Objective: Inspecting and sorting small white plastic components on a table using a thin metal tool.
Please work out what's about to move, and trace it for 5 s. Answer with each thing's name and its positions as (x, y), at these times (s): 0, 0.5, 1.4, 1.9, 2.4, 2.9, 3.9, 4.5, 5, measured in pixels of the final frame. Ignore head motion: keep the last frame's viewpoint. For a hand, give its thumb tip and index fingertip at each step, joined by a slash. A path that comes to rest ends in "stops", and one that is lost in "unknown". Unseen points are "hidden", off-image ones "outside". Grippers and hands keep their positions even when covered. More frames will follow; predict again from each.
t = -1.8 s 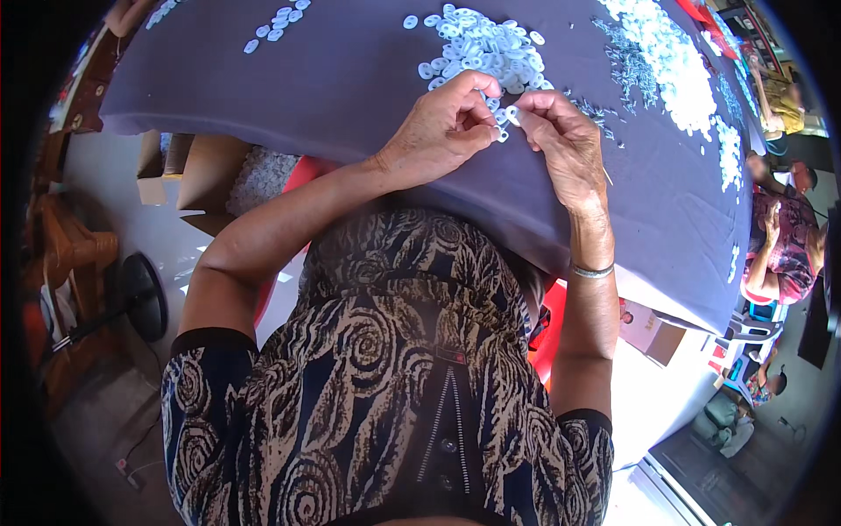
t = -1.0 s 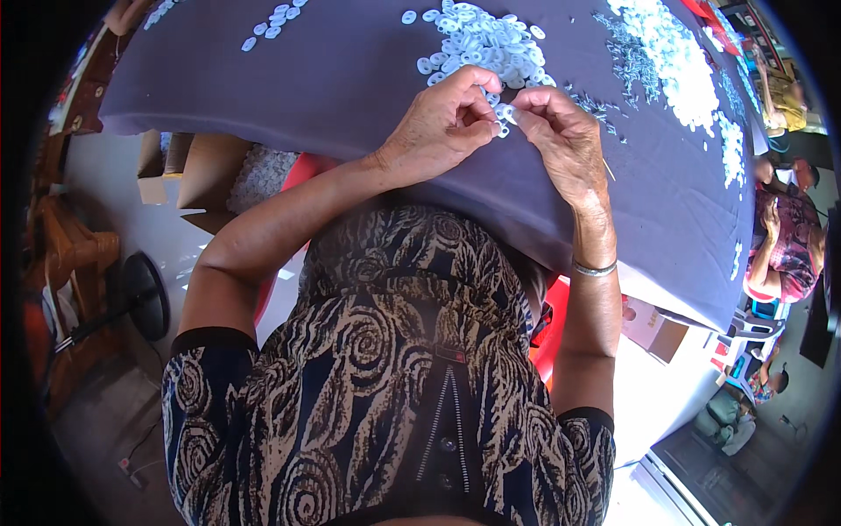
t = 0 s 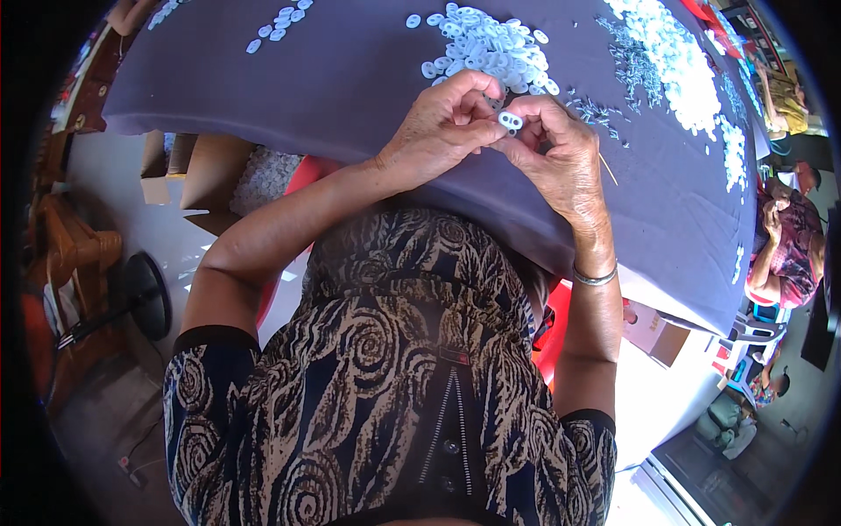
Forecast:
white oval plastic piece: (510, 121) (505, 122) hidden hidden (509, 91) (443, 61) (328, 31) stops
left hand: (501, 129)/(501, 101) (503, 122)/(507, 102) (517, 136)/(530, 124) (494, 97)/(504, 121) (499, 93)/(503, 100) (459, 66)/(456, 58) (479, 87)/(486, 74) (519, 113)/(525, 103) (478, 56)/(480, 49)
right hand: (503, 138)/(512, 113) (495, 138)/(507, 108) (473, 144)/(469, 131) (463, 147)/(465, 134) (466, 123)/(479, 114) (524, 118)/(529, 111) (532, 107)/(527, 111) (533, 107)/(519, 104) (551, 109)/(547, 107)

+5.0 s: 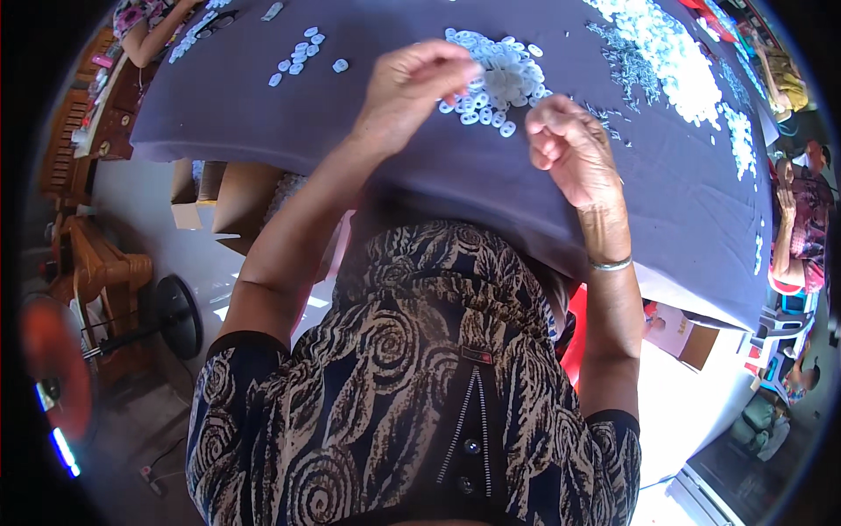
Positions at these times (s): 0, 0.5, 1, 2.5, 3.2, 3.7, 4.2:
white oval plastic base: hidden (438, 90) (443, 97) (484, 115) (501, 129) (501, 126) (509, 134)
left hand: (475, 77)/(477, 70) (437, 97)/(438, 79) (440, 102)/(437, 89) (482, 119)/(486, 101) (498, 127)/(506, 118) (497, 127)/(503, 117) (503, 132)/(508, 120)
right hand: (547, 118)/(544, 117) (579, 105)/(574, 98) (569, 109)/(566, 104) (523, 125)/(517, 125) (512, 131)/(505, 129) (516, 129)/(510, 127) (515, 138)/(502, 124)

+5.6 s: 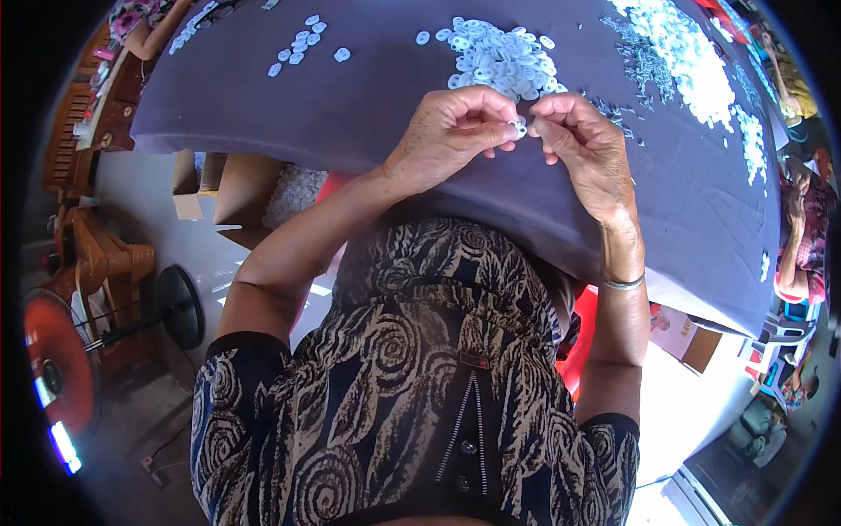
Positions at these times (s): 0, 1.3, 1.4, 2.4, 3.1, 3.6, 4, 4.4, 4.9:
white oval plastic base: (519, 129) (519, 134) (519, 133) (518, 141) (481, 98) (461, 73) (458, 66) (466, 73) (479, 86)
white oval plastic piece: hidden hidden hidden hidden (517, 123) (517, 123) (517, 123) (517, 122) (536, 129)
left hand: (512, 133)/(516, 123) (514, 136)/(514, 113) (515, 136)/(514, 113) (514, 142)/(514, 116) (481, 96)/(481, 77) (452, 72)/(450, 55) (452, 68)/(449, 52) (458, 73)/(457, 58) unknown
right hand: (540, 124)/(534, 114) (529, 122)/(522, 116) (530, 123)/(523, 118) (528, 131)/(527, 128) (617, 112)/(617, 109) (610, 116)/(609, 110) (577, 114)/(578, 107) (523, 127)/(530, 111) (542, 131)/(540, 118)

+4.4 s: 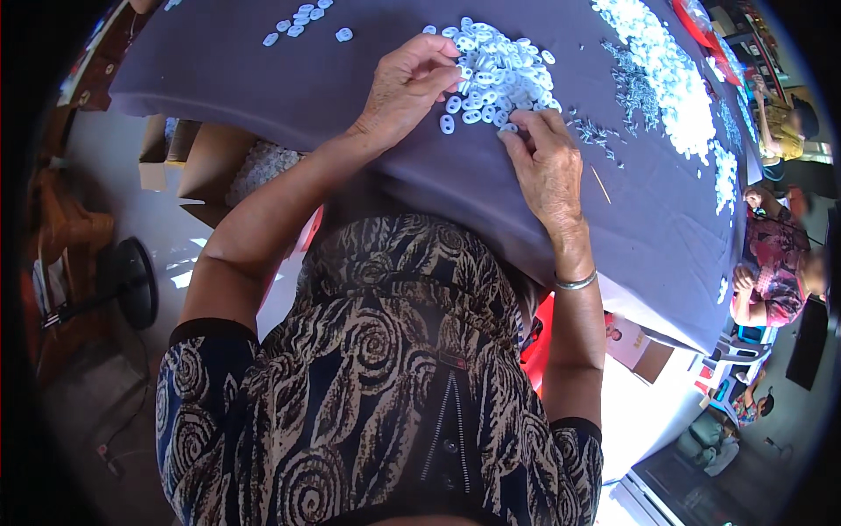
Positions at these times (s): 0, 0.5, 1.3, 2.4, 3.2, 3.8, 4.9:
white oval plastic base: (465, 74) (477, 88) (497, 116) (508, 145) (508, 142) (507, 139) (505, 150)
white oval plastic piece: (509, 129) (526, 138) (536, 131) (522, 126) (508, 130) (511, 129) (504, 145)
right hand: (511, 133)/(520, 119) (529, 140)/(529, 127) (544, 132)/(537, 121) (534, 126)/(530, 120) (522, 133)/(517, 123) (506, 144)/(512, 125) (488, 154)/(506, 133)

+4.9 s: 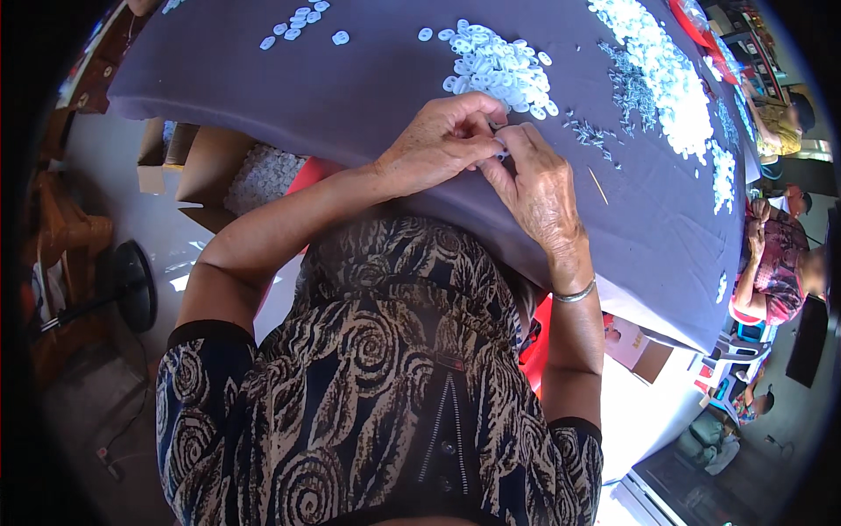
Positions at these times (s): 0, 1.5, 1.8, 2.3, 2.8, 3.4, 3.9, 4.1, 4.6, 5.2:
white oval plastic piece: (501, 147) hidden (494, 135) hidden hidden (337, 50) stops
white oval plastic base: hidden hidden hidden hidden hidden (469, 114) (472, 110) (478, 113) (489, 122) (498, 138)
left hand: (497, 144)/(504, 126) (513, 138)/(519, 136) (512, 136)/(512, 122) (457, 75)/(454, 68) (404, 42)/(402, 24) (459, 114)/(480, 96) (463, 111)/(477, 97) (473, 114)/(486, 101) (484, 127)/(502, 103) (494, 130)/(505, 103)
right hand: (485, 156)/(503, 135) (479, 157)/(470, 145) (479, 145)/(486, 135) (511, 135)/(515, 130) (501, 126)/(501, 95) (546, 141)/(544, 119) (521, 122)/(529, 110) (516, 128)/(526, 117) (506, 134)/(518, 115) (506, 137)/(518, 118)

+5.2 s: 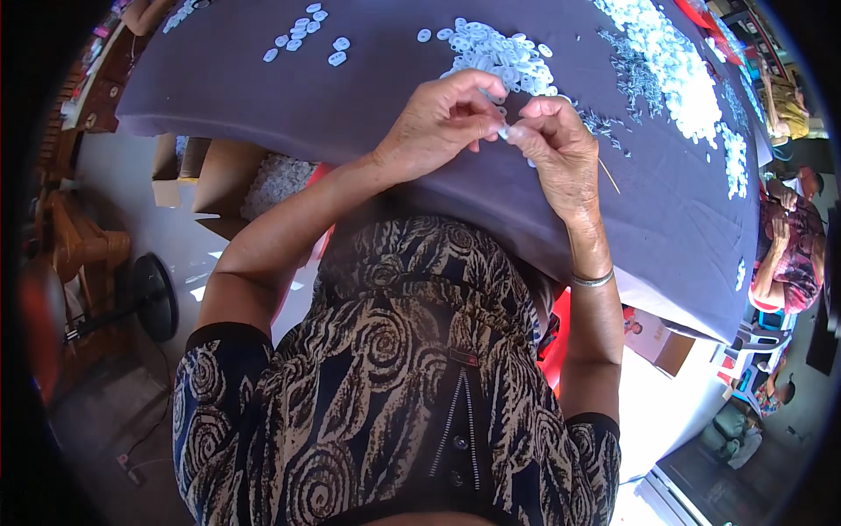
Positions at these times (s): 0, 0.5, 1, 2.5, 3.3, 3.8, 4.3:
left hand: (498, 125)/(507, 97) (500, 124)/(506, 95) (490, 124)/(501, 96) (495, 127)/(501, 102) (501, 141)/(511, 111) stops
right hand: (511, 131)/(522, 112) (518, 124)/(509, 126) (508, 124)/(502, 125) (575, 118)/(570, 118) (518, 127)/(513, 126) (518, 127)/(513, 129) unknown

